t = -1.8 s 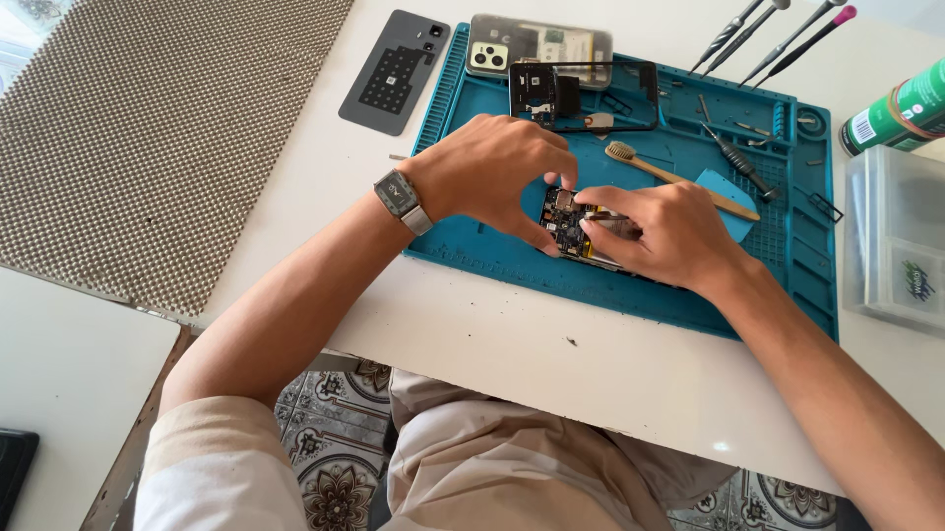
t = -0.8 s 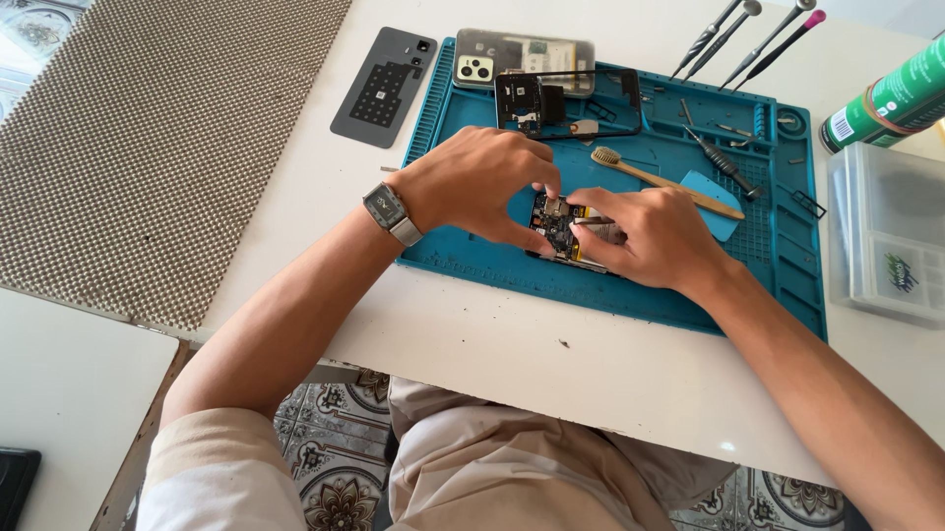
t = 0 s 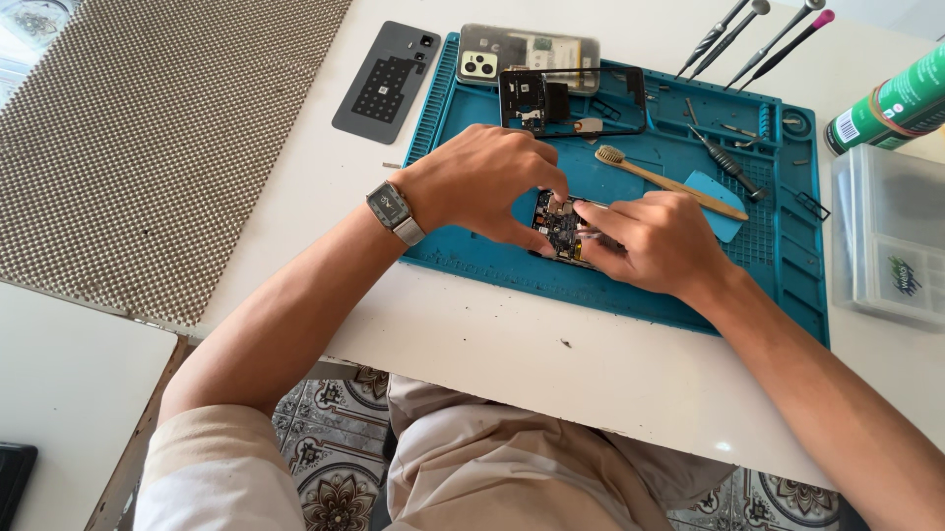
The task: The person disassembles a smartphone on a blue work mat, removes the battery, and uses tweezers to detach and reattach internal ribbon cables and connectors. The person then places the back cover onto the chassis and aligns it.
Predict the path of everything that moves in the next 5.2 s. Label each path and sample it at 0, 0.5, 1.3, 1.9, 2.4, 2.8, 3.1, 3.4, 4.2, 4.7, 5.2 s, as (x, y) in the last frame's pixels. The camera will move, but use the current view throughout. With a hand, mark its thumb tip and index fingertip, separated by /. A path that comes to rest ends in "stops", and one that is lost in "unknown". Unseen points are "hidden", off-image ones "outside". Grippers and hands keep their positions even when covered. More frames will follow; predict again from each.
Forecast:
left hand: (542, 261)/(553, 201) (553, 250)/(557, 197) (552, 245)/(557, 199) (559, 246)/(552, 203) stops
right hand: (588, 239)/(582, 211) (589, 237)/(583, 207) (588, 231)/(581, 203) (590, 233)/(580, 207) (587, 234)/(582, 200) (586, 234)/(581, 199) (585, 235)/(577, 194) (587, 235)/(582, 192) (586, 236)/(582, 201) stops

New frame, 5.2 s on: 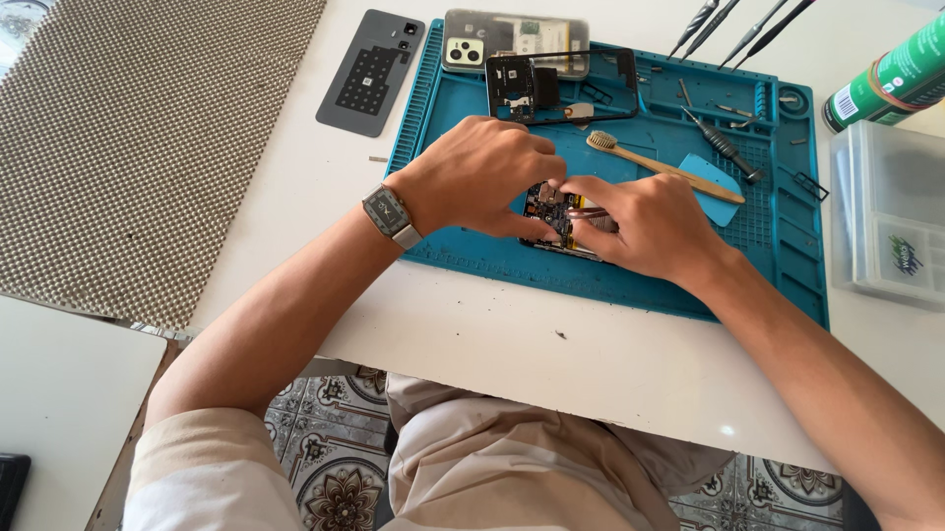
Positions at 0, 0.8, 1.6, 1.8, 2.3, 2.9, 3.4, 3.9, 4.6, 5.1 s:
metal tweezers: (592, 212) (593, 213) (593, 212) (591, 211) (591, 207) (593, 202) (597, 203) (601, 197) (612, 193) (615, 192)

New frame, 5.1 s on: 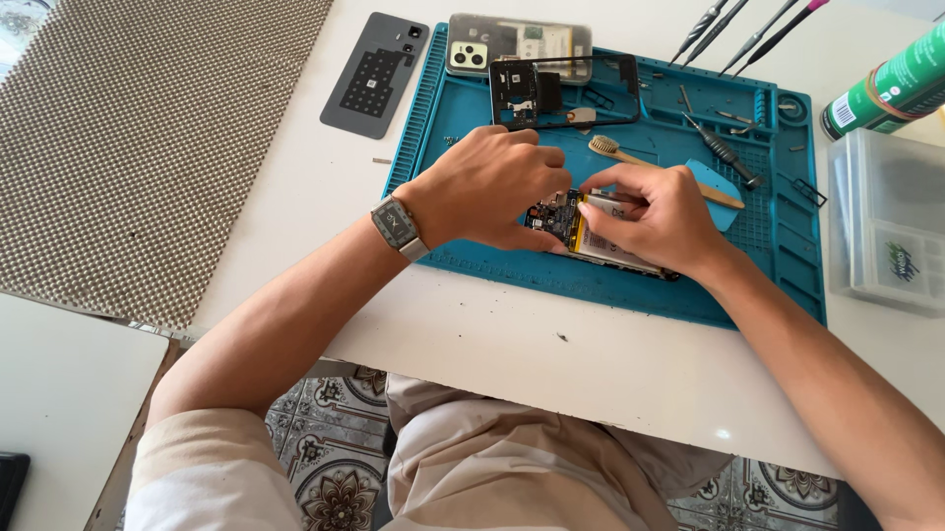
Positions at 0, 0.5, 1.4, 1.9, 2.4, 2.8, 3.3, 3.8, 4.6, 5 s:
open smartphone chassis with battery: (598, 232) (597, 232) (598, 233) (599, 232) (601, 229) (606, 233) (611, 229) (611, 229) (622, 243) (635, 247)
metal tweezers: (619, 198) (613, 207) (617, 218) (627, 197) (627, 204) (633, 203) (668, 199) (701, 195) hidden hidden
left hand: (558, 254)/(539, 193) (555, 252)/(535, 196) (553, 259)/(536, 194) (550, 257)/(550, 183) (535, 268)/(545, 178) (540, 272)/(538, 201) (547, 208)/(534, 145) (503, 130)/(500, 41) (560, 253)/(544, 190) (561, 282)/(558, 192)
right hand: (586, 212)/(587, 194) (594, 215)/(585, 201) (595, 221)/(583, 200) (611, 199)/(606, 186) (587, 279)/(619, 200) (595, 275)/(619, 207) (657, 188)/(690, 205) (717, 184)/(731, 177) (633, 286)/(636, 204) (621, 309)/(613, 236)

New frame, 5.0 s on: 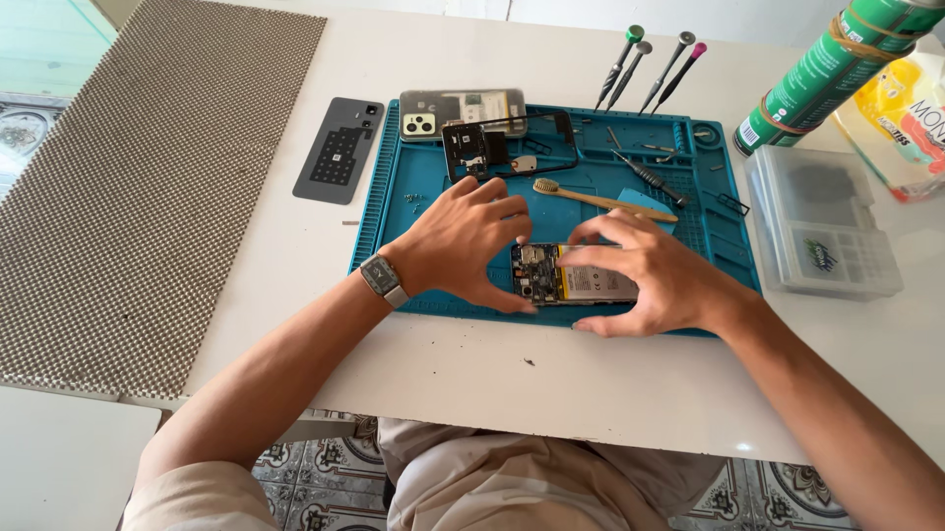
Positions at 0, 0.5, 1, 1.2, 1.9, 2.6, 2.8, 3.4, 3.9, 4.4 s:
left hand: (526, 316)/(513, 237) (523, 301)/(517, 230) (520, 301)/(515, 231) (520, 300)/(517, 230) (532, 300)/(545, 236) (534, 298)/(545, 234) (531, 296)/(546, 231) (532, 299)/(546, 228) (532, 299)/(543, 230) (532, 300)/(539, 237)
right hand: (583, 333)/(564, 268) (572, 329)/(555, 277) (565, 323)/(552, 284) (564, 317)/(553, 281) (564, 309)/(558, 260) (562, 302)/(557, 259) (561, 306)/(562, 261) (565, 300)/(558, 257) (558, 298)/(554, 254) (566, 311)/(565, 244)

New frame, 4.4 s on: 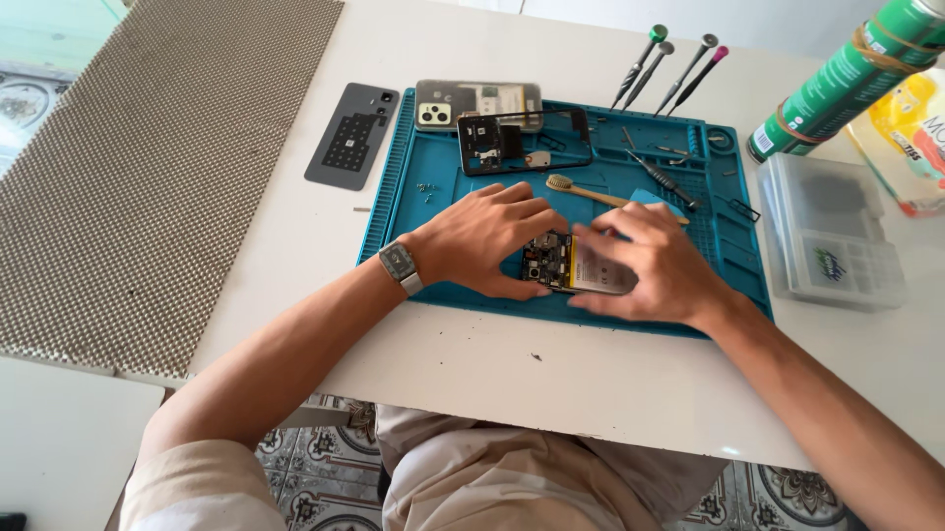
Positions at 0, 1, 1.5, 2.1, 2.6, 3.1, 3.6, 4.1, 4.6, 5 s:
open smartphone chassis with battery: (588, 264) (608, 260) (608, 261) (603, 262) stops
left hand: (544, 293)/(554, 229) (554, 287)/(563, 262) (554, 288)/(564, 249) (554, 289)/(567, 240) (544, 281)/(550, 210) (544, 282)/(544, 229) (548, 284)/(560, 235) (551, 286)/(555, 230) (552, 284)/(552, 226) (552, 284)/(547, 231)
right hand: (578, 306)/(581, 238) (665, 207)/(676, 209) (656, 217)/(662, 213) (645, 223)/(654, 222) (587, 293)/(583, 219) (583, 293)/(575, 237) stops

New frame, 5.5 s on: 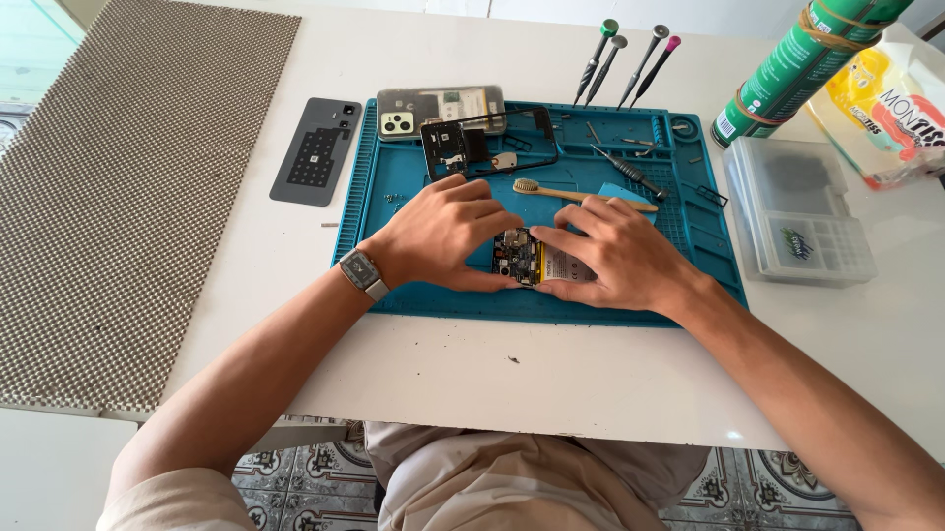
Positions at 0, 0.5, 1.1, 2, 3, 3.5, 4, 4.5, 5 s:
left hand: (515, 284)/(512, 223) (514, 284)/(512, 236) (509, 283)/(509, 232) (519, 280)/(498, 230) (517, 235)/(525, 207) (533, 250)/(540, 221) (534, 247)/(540, 222) (527, 240)/(539, 227) (522, 254)/(524, 234)
right hand: (543, 293)/(537, 236) (542, 291)/(540, 236) (540, 293)/(536, 237) (537, 294)/(534, 231) (544, 283)/(571, 221) (556, 246)/(560, 228) (554, 241)/(557, 228) (548, 239)/(551, 228) (541, 245)/(546, 232)

